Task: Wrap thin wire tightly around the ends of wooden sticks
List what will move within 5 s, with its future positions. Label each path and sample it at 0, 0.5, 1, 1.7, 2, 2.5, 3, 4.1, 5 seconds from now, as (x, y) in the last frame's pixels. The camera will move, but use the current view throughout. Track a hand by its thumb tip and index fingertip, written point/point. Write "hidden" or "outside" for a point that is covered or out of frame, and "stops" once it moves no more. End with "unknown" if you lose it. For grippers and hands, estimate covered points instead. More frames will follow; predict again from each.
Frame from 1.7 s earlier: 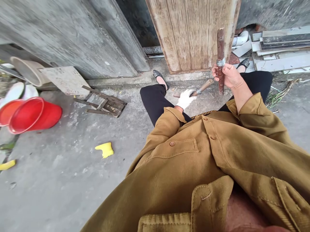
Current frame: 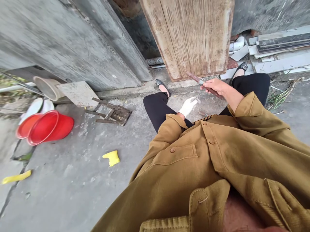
dark reddish-brown wire-wrapped stick: (203, 84) (200, 102) (204, 97) (208, 91) (204, 111) (204, 91) (201, 100) (211, 78) (202, 86)
light brown wire-wrapped stick: (197, 102) (195, 103) (194, 104) (193, 103) (191, 102) (198, 108) stops
left hand: (202, 100)/(201, 102) (201, 102)/(199, 104) (201, 101)/(197, 104) (198, 98)/(196, 102) (194, 96)/(193, 100) (204, 107)/(201, 108) (203, 102)/(200, 106) (201, 103)/(199, 107) (200, 100)/(198, 104)
right hand: (201, 85)/(201, 89) (205, 104)/(208, 105) unknown

